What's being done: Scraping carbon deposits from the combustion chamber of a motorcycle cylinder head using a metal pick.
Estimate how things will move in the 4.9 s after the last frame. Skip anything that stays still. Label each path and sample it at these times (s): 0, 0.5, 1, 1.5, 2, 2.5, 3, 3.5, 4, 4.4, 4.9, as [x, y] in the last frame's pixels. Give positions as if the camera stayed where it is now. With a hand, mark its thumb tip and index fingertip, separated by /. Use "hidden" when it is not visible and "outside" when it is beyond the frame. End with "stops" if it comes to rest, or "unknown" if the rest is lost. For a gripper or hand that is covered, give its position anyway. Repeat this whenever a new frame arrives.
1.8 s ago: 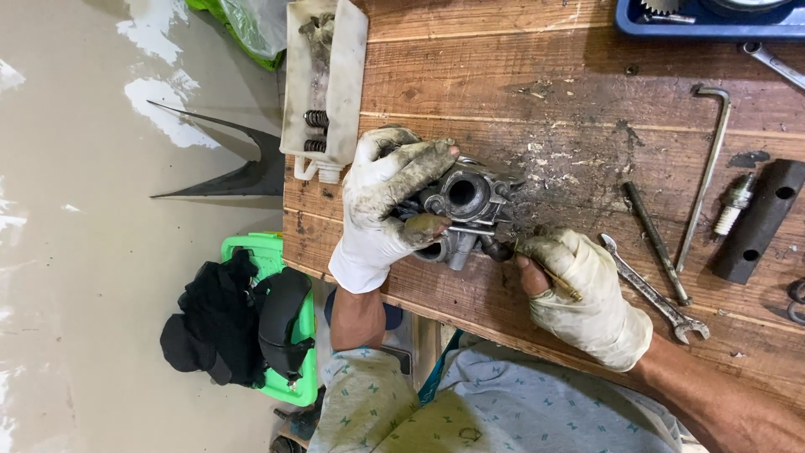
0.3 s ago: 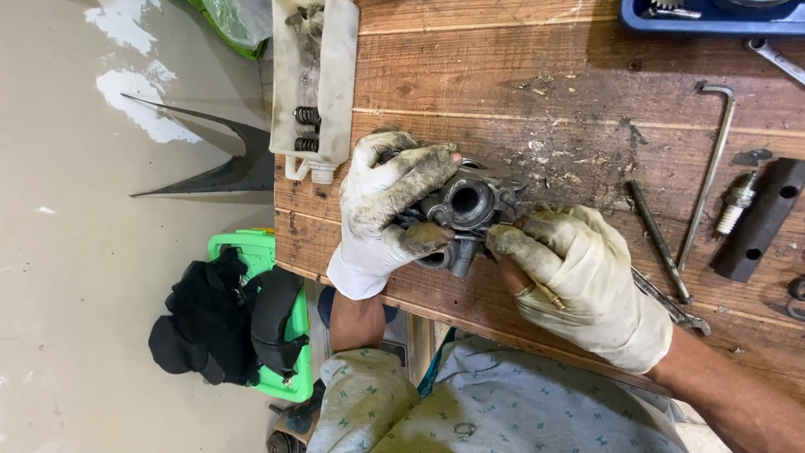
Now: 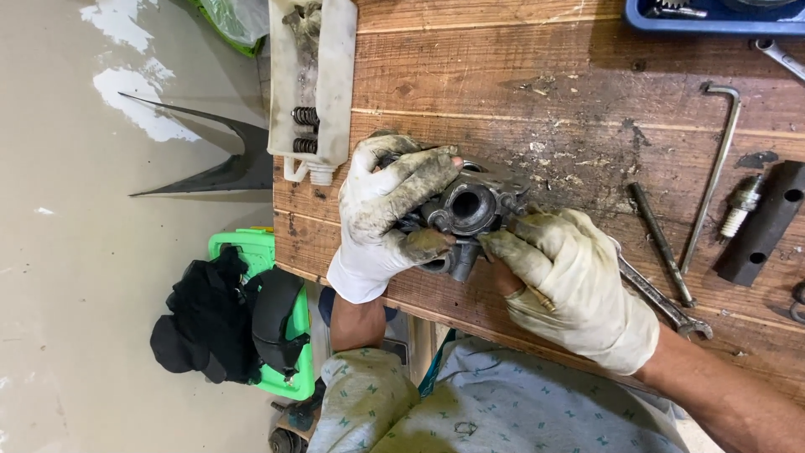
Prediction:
thin brass-coloured metal pick: [533, 289] [547, 305] [546, 304] [545, 305] [509, 319] [518, 314] [526, 308] [525, 301] [532, 300] [523, 319] [521, 308]
left hand: [445, 245]/[452, 164] [441, 254]/[451, 167] [442, 257]/[452, 169] [442, 258]/[451, 171] [443, 252]/[453, 168] [433, 241]/[466, 169] [434, 198]/[461, 161] [436, 192]/[462, 156] [432, 201]/[459, 167] [432, 202]/[454, 170] [425, 208]/[447, 176]
right hand: [509, 257]/[498, 239] [519, 267]/[508, 243] [516, 266]/[503, 247] [508, 273]/[502, 249] [511, 273]/[478, 263] [529, 273]/[494, 256] [511, 279]/[495, 249] [516, 268]/[495, 247] [500, 258]/[493, 248] [503, 284]/[492, 260] [488, 266]/[488, 257]

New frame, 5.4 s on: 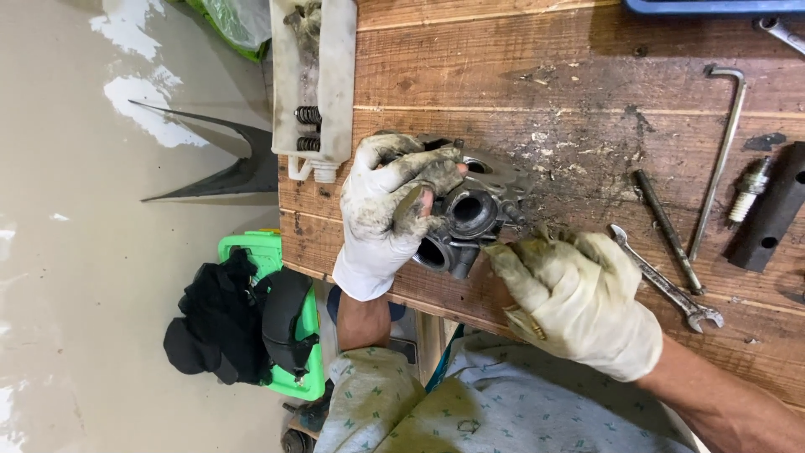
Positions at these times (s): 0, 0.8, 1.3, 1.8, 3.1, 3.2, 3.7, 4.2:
grey metal motorcycle cylinder head: [458, 209] [467, 213] [475, 209] [478, 215] [506, 284] [500, 279] [481, 228] [467, 208]
thin brass-coloured metal pick: [527, 317] [540, 302] [541, 300] [584, 263] hidden hidden [594, 320] [584, 257]
left hand: [430, 191]/[454, 158] [446, 169]/[456, 141] [460, 169]/[464, 139] [462, 181]/[478, 151] [482, 323]/[519, 270] [480, 324]/[517, 271] [449, 208]/[474, 175] [440, 172]/[450, 143]
right hand: [508, 280]/[501, 254] [517, 275]/[508, 238] [537, 262]/[501, 232] [546, 234]/[533, 233] [601, 366]/[610, 341] [589, 358]/[601, 341] [549, 265]/[558, 251] [542, 220]/[550, 209]

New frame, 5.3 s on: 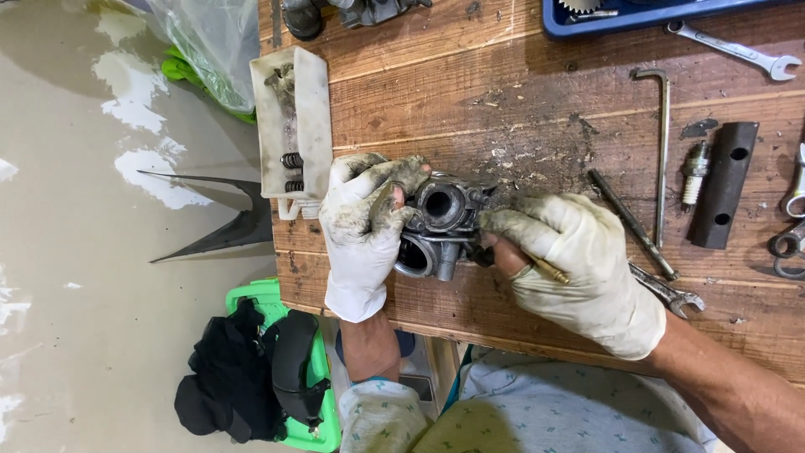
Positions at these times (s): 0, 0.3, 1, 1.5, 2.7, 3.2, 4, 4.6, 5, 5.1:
right hand: [498, 229]/[495, 221] [491, 231]/[490, 223] [498, 234]/[500, 217] [511, 222]/[501, 214] [498, 242]/[490, 229] [491, 239]/[489, 226] [486, 237]/[486, 231] [478, 247]/[477, 235] [487, 239]/[488, 229] [489, 239]/[490, 230]

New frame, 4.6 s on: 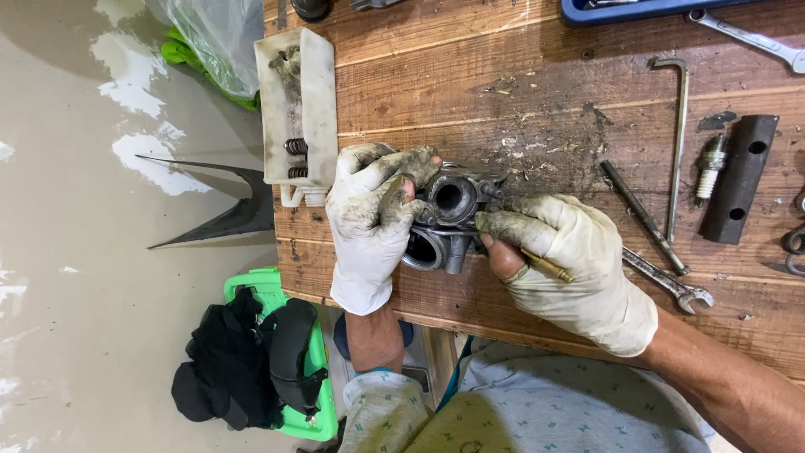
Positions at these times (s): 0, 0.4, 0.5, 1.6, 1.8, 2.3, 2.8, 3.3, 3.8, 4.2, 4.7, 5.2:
thin brass-coloured metal pick: [540, 260] [548, 261] [550, 260] [544, 263] [547, 265] [549, 263] [552, 250] [547, 252] [556, 248] [557, 252] [554, 250] [548, 250]
right hand: [488, 235]/[487, 223] [497, 228]/[499, 218] [499, 228]/[500, 219] [496, 230]/[497, 220] [504, 229]/[499, 221] [505, 224]/[506, 213] [511, 217]/[504, 209] [511, 225]/[501, 214] [517, 213]/[514, 211] [512, 221]/[510, 214] [511, 219]/[506, 208] [502, 223]/[501, 213]

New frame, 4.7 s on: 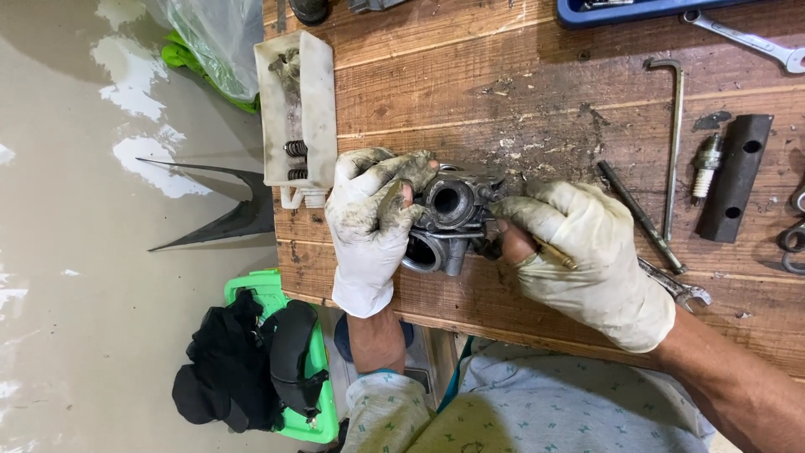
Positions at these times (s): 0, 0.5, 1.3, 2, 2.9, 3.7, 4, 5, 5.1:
grey metal motorcycle cylinder head: [435, 215] [435, 216] [433, 217] [422, 244] [403, 273] [409, 278] [414, 278] [421, 281] [422, 280]
thin brass-coloured metal pick: [551, 249] [545, 250] [541, 250] [553, 254] [579, 164] [572, 163] [571, 162] [562, 157] [563, 155]
left hand: [406, 184]/[411, 158] [407, 186]/[416, 159] [403, 186]/[416, 160] [392, 215]/[407, 201] [379, 257]/[404, 239] [383, 259]/[407, 239] [387, 252]/[403, 237] [388, 259]/[409, 238] [387, 261]/[410, 239]
right hand: [509, 219]/[504, 208] [499, 223]/[499, 213] [499, 223]/[497, 218] [515, 236]/[517, 228] [536, 168]/[542, 167] [523, 170]/[526, 167] stops

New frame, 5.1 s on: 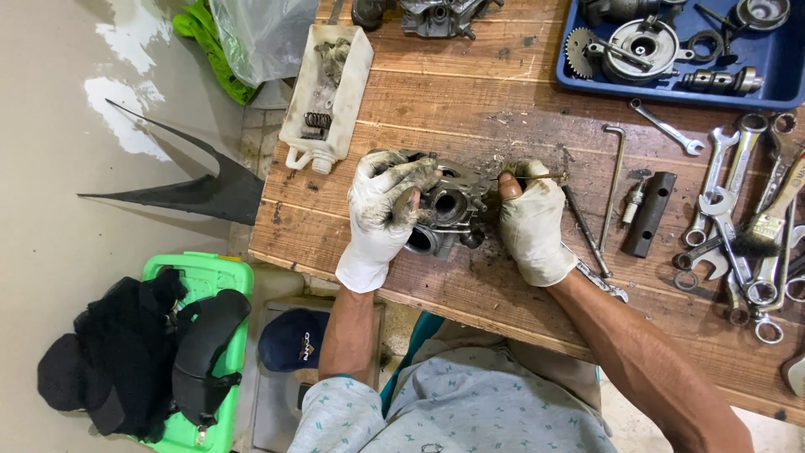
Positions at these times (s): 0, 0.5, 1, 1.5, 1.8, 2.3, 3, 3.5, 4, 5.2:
thin brass-coloured metal pick: [536, 176] [537, 178] [541, 184] [533, 184] [532, 185] [526, 186] [525, 189] [537, 193] [545, 244] [545, 260]
left hand: [416, 185]/[435, 177] [420, 181]/[440, 172] [424, 183]/[446, 174] [429, 187]/[445, 175] [428, 195]/[438, 181] [451, 223]/[402, 168] [433, 235]/[362, 175] [422, 248]/[358, 178] [422, 244]/[358, 180] [456, 251]/[381, 201]
right hand: [508, 179]/[508, 177] [506, 173]/[507, 175] [514, 174]/[512, 176] [510, 175]/[510, 175] [508, 175]/[508, 174] [503, 178]/[503, 175] [499, 178]/[499, 175] [508, 176]/[509, 176] [506, 233]/[507, 229] [516, 240]/[520, 239]

